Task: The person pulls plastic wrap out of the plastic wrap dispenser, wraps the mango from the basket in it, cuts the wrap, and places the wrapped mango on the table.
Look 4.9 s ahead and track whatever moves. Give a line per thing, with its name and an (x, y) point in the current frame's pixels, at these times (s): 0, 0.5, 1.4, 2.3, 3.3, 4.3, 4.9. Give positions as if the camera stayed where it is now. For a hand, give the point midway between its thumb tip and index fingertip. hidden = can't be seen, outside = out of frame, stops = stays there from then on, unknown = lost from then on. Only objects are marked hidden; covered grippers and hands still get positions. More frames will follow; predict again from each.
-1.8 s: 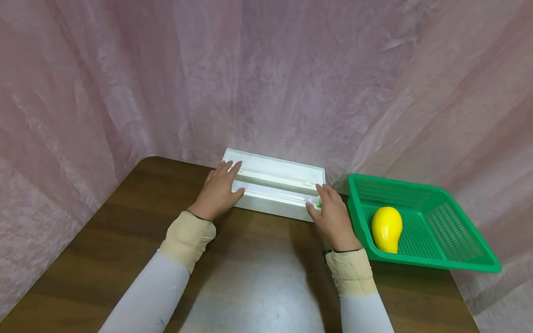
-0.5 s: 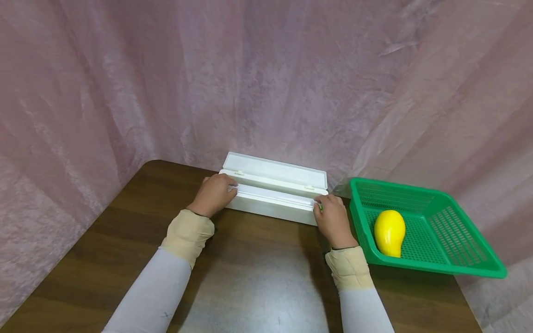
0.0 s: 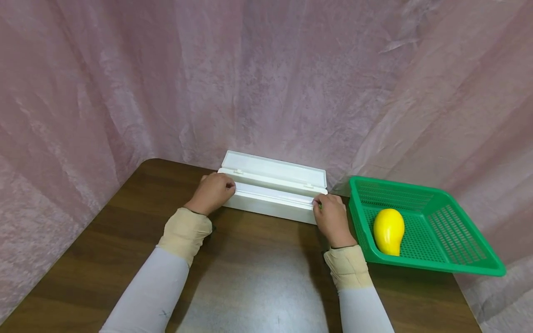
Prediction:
left hand: (231, 190) (232, 187) (231, 187) (232, 183) (233, 178) (233, 175) (232, 173)
right hand: (312, 203) (312, 202) (314, 199) (315, 197) (318, 194) (321, 191) (322, 189)

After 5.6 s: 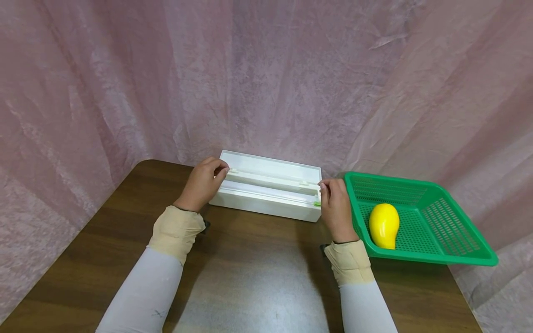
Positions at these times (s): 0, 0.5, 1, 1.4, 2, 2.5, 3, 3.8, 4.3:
left hand: (226, 170) (226, 168) (226, 167) (225, 165) (225, 163) (224, 161) (224, 158) (223, 155) (223, 153)
right hand: (318, 184) (319, 182) (321, 181) (323, 180) (325, 179) (327, 178) (330, 176) (333, 175) (336, 175)

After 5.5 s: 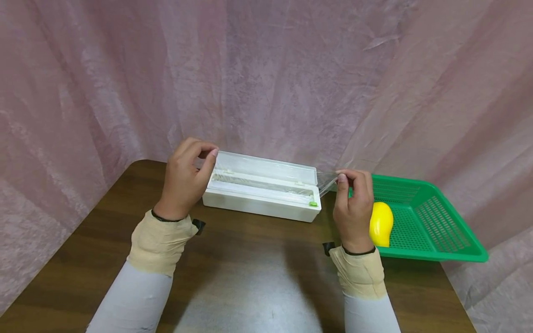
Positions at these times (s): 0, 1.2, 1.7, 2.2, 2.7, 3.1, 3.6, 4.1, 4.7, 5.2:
clear plastic wrap sheet: (272, 178) (267, 184) (265, 192) (261, 207) (256, 218) (255, 222) (253, 221) (252, 226) (257, 230) (258, 234)
left hand: (214, 152) (206, 164) (200, 176) (194, 200) (190, 214) (190, 216) (188, 219) (189, 235) (195, 252) (199, 261)
right hand: (337, 175) (333, 187) (331, 204) (321, 227) (302, 245) (290, 251) (286, 246) (291, 257) (304, 271) (303, 275)

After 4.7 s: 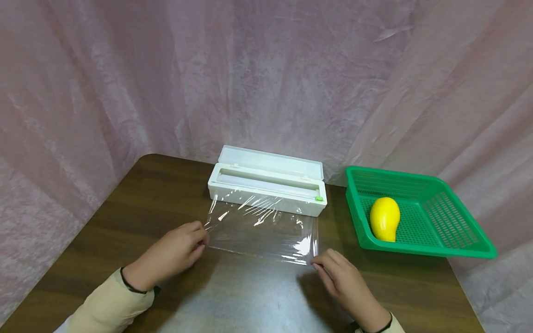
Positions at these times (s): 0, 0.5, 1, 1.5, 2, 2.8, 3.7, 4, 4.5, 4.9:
left hand: (203, 245) (206, 254) (204, 255) (206, 256) (208, 257) (201, 256) (195, 256) (197, 254) (204, 245) (216, 237)
right hand: (310, 265) (308, 269) (305, 271) (303, 272) (303, 273) (307, 276) (308, 277) (307, 276) (313, 267) (319, 252)

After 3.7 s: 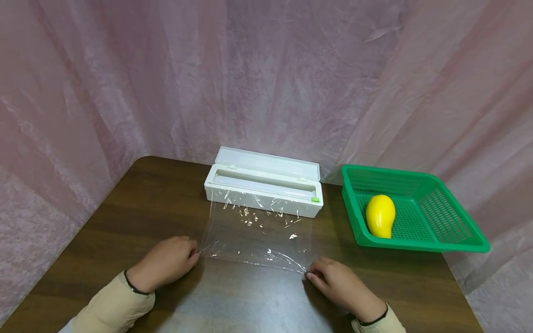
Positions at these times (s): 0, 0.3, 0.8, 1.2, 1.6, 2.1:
left hand: (192, 257) (195, 255) (201, 245) (214, 237) (225, 223) (229, 208)
right hand: (306, 275) (305, 274) (311, 265) (316, 250) (325, 235) (339, 221)

